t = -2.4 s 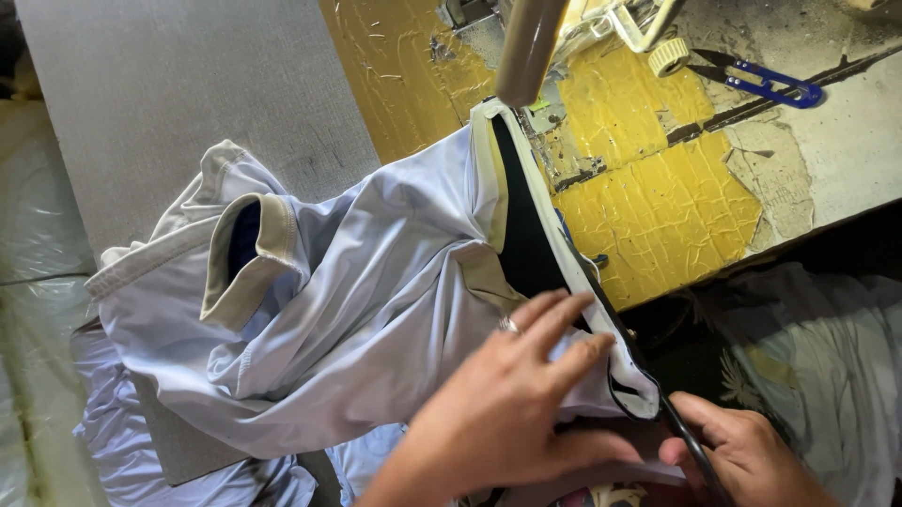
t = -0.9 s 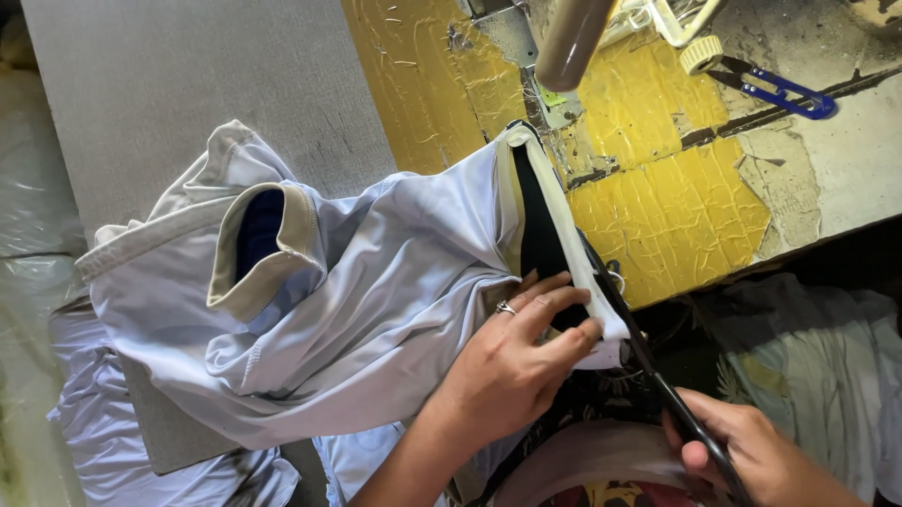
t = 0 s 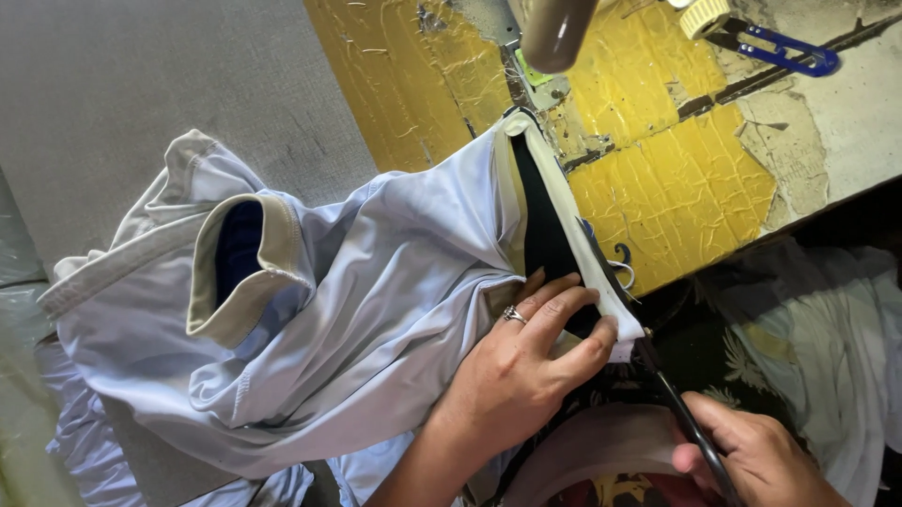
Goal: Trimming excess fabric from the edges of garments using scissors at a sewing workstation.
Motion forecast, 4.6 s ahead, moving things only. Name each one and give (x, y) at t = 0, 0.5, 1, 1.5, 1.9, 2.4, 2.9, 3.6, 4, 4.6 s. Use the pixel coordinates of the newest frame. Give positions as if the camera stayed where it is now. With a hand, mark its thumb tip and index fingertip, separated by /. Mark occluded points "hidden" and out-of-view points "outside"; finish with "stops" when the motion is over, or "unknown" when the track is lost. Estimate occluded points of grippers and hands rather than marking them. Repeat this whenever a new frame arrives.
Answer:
white shirt with dark-lined collar: (345, 317) (354, 308) (365, 317) (351, 316) (358, 314) (363, 309) (360, 313) (362, 315) (362, 316) (371, 318)
large black scissors: (651, 359) (650, 363) (665, 386) (644, 341) (653, 336) stops
left hand: (591, 338)/(609, 327) (589, 344)/(619, 328) (616, 361)/(638, 345) (576, 254)/(567, 227) (580, 254)/(570, 195) (585, 254)/(573, 195) (583, 256)/(571, 198) (588, 258)/(574, 214) (588, 258)/(573, 211) (591, 258)/(578, 218)
right hand: (674, 444)/(676, 449) (660, 437)/(664, 440) (656, 416)/(638, 406) (667, 408)/(668, 431) (680, 416)/(688, 432) (674, 426)/(699, 440) (677, 410)/(698, 447) (674, 406)/(700, 427) (686, 414)/(701, 435) (673, 408)/(698, 432)

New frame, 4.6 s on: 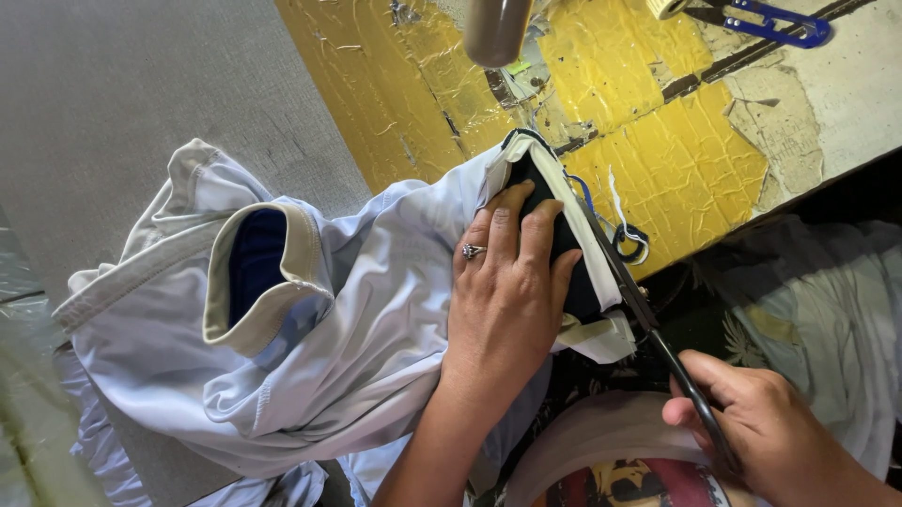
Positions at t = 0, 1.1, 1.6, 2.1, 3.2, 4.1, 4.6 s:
white shirt with dark-lined collar: (350, 321) (345, 328) (331, 407) outside (330, 365) (329, 373) (337, 386)
large black scissors: (648, 324) (659, 321) (823, 111) stops
thin blue fabric strip: (582, 193) (582, 193) (582, 193) (582, 193) (558, 297) (673, 440) hidden
left hand: (572, 250)/(558, 209) (565, 261)/(549, 213) (508, 271)/(508, 274) outside (456, 278)/(420, 229) (425, 273)/(401, 227) (494, 283)/(477, 235)
right hand: (668, 397)/(695, 420) (692, 408)/(710, 414) (720, 245)/(753, 138) outside (619, 324)/(578, 297) (639, 430)/(658, 413) (575, 347)/(560, 316)

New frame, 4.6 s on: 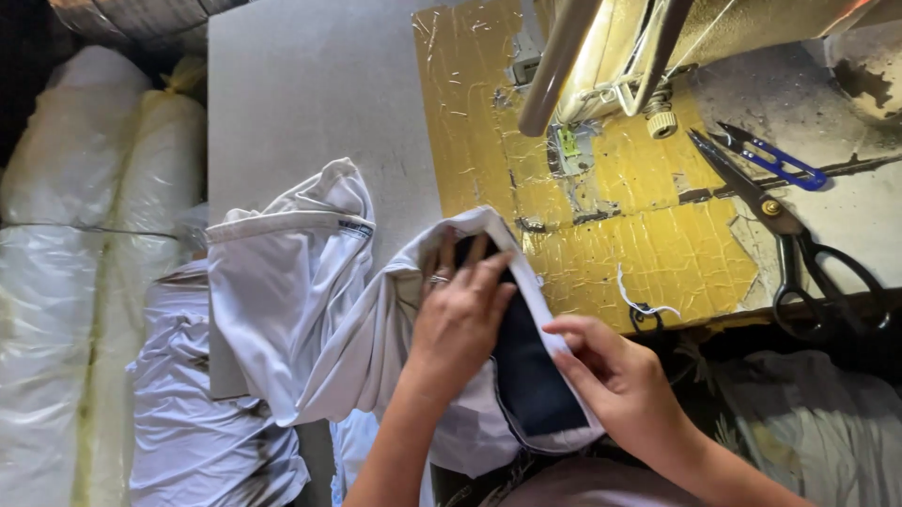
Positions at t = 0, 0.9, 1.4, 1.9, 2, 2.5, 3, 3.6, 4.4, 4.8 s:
white shirt with dark-lined collar: (369, 324) (374, 317) (382, 314) (378, 308) (376, 311) (367, 317) (360, 315) (363, 315) (358, 319) (355, 319)
large black scissors: (784, 225) (784, 225) (784, 225) (784, 225) (784, 225) (784, 225) (733, 358) (687, 433) (606, 376) (609, 376)
left hand: (506, 289)/(503, 250) (522, 311)/(498, 271) (544, 273)/(533, 236) (550, 279)/(534, 235) (554, 297)/(532, 244) (552, 308)/(517, 238) (531, 288)/(509, 232) (530, 290)/(507, 231) (539, 303)/(508, 241) (538, 304)/(507, 241)
right hand: (556, 359)/(549, 329) (553, 315)/(555, 259) (558, 296)/(574, 297) (584, 335)/(568, 312) (585, 355)/(570, 331) (810, 292)/(833, 258) (844, 439)/(793, 403) (749, 502)/(742, 490) (658, 463)/(684, 479) (660, 480)/(696, 487)

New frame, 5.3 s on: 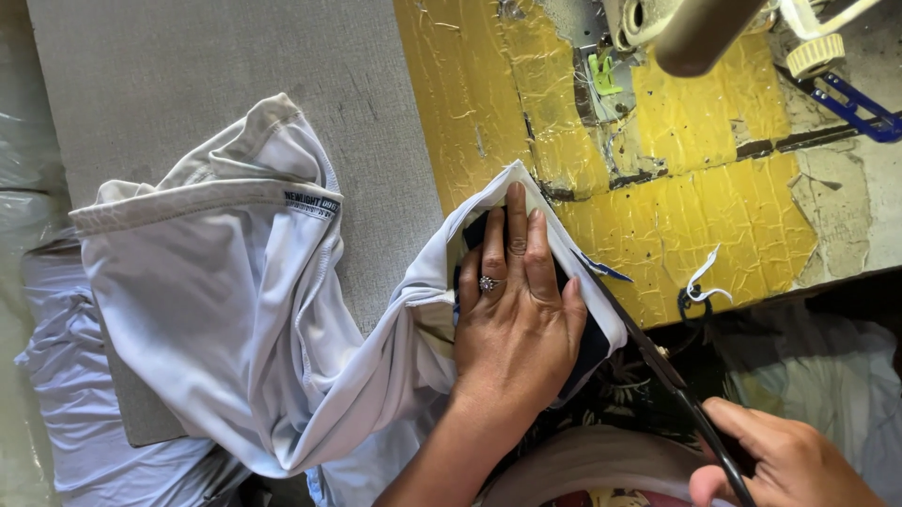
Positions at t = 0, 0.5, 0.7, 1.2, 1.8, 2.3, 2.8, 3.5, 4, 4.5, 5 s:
white shirt with dark-lined collar: (331, 324) (329, 326) (328, 328) (332, 326) (333, 329) (333, 333) (332, 335) (339, 335) (341, 333) (347, 336) (338, 352)
large black scissors: (674, 380) (669, 381) (670, 377) (666, 374) (668, 376) (664, 372) (665, 374) (657, 360) (660, 362) (660, 347) (662, 387)
left hand: (574, 288)/(537, 212) (574, 287)/(534, 211) (574, 287)/(534, 212) (579, 286)/(537, 212) (584, 292)/(539, 217) (601, 308)/(554, 235) (600, 307)/(555, 235) (609, 312)/(561, 239) (602, 351)/(575, 262) (587, 293)/(575, 293) (612, 355)/(609, 352)
right hand: (686, 485)/(733, 462) (685, 473)/(727, 468) (705, 480)/(731, 469) (674, 473)/(725, 457) (689, 465)/(727, 463) (671, 459)/(711, 460) (670, 460)/(712, 462) (656, 435)/(702, 438) (663, 426)/(705, 434) (674, 409)/(717, 416) (713, 466)/(711, 454)

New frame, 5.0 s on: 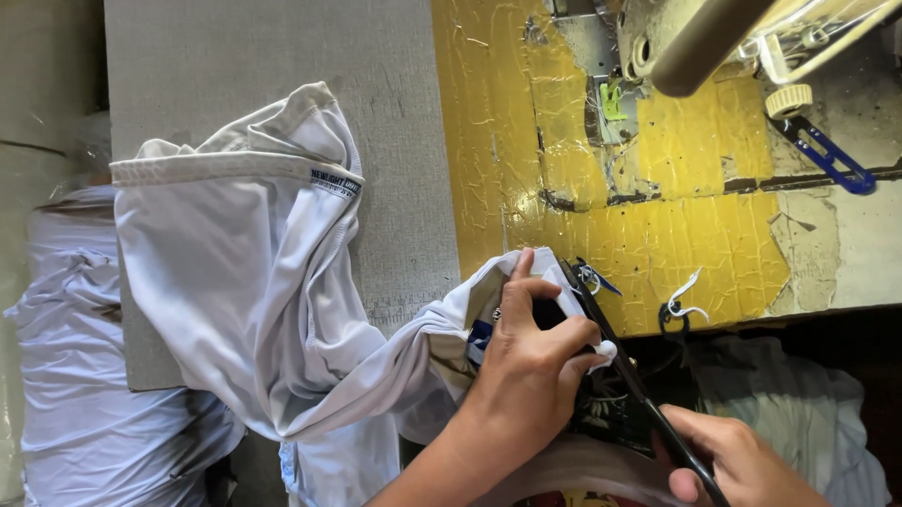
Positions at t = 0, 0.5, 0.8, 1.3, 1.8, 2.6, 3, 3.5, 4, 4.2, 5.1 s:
white shirt with dark-lined collar: (338, 317) (337, 309) (334, 309) (330, 303) (330, 305) (330, 307) (328, 303) (302, 281) (318, 281) (321, 287) (365, 278)
large black scissors: (637, 392) (634, 390) (627, 382) (626, 386) (626, 388) (635, 390) (683, 357) (879, 156) (890, 163) stops
curled black and white fabric scrap: (676, 310) (676, 310) (676, 310) (676, 310) (676, 310) (676, 310) (676, 310) (676, 310) (548, 365) (546, 373) hidden
left hand: (593, 350)/(591, 346) (590, 350)/(592, 347) (593, 359)/(590, 359) (586, 354)/(588, 359) (585, 354)/(587, 360) (586, 351)/(585, 363) (541, 326)/(529, 282) (343, 103)/(322, 71) (340, 111)/(336, 106) (347, 109)/(344, 106) (372, 157)/(374, 163)
right hand: (677, 471)/(678, 466) (678, 471)/(618, 437) (657, 460)/(626, 442) (646, 469)/(663, 467) (631, 470)/(651, 472) (663, 480)/(644, 470) (698, 443)/(709, 446) (831, 237)/(888, 201) (513, 343)/(522, 241) (580, 421)/(554, 373) (848, 209)/(861, 169)

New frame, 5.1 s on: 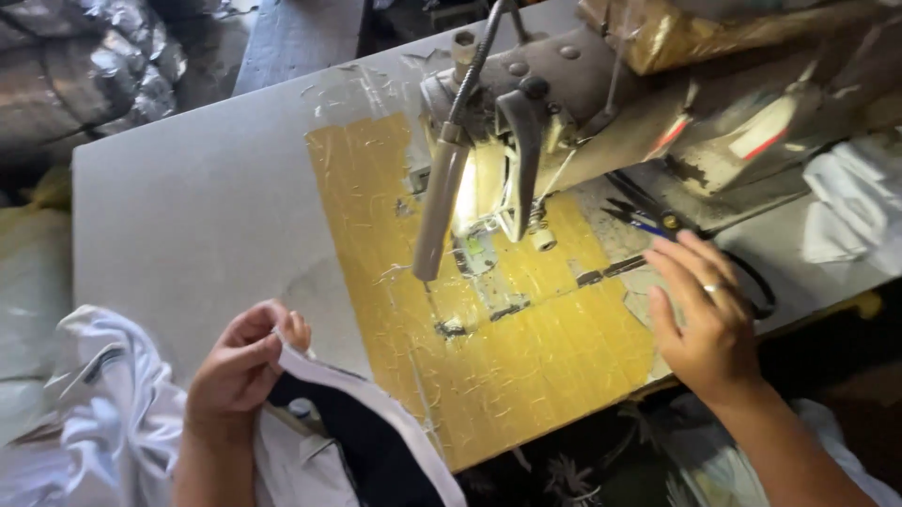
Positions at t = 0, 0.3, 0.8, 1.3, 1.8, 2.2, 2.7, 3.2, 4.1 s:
white shirt with dark-lined collar: (289, 444) (278, 456) (305, 456) outside outside outside outside outside outside
left hand: (280, 340)/(286, 342) (295, 333)/(298, 331) (505, 317)/(500, 315) (489, 419)/(471, 434) outside/(487, 502) outside outside outside outside
right hand: (652, 284)/(643, 255) (648, 286)/(650, 256) (631, 315)/(616, 308) (532, 396)/(520, 339) (533, 454)/(543, 393) (532, 466)/(540, 404) outside outside outside

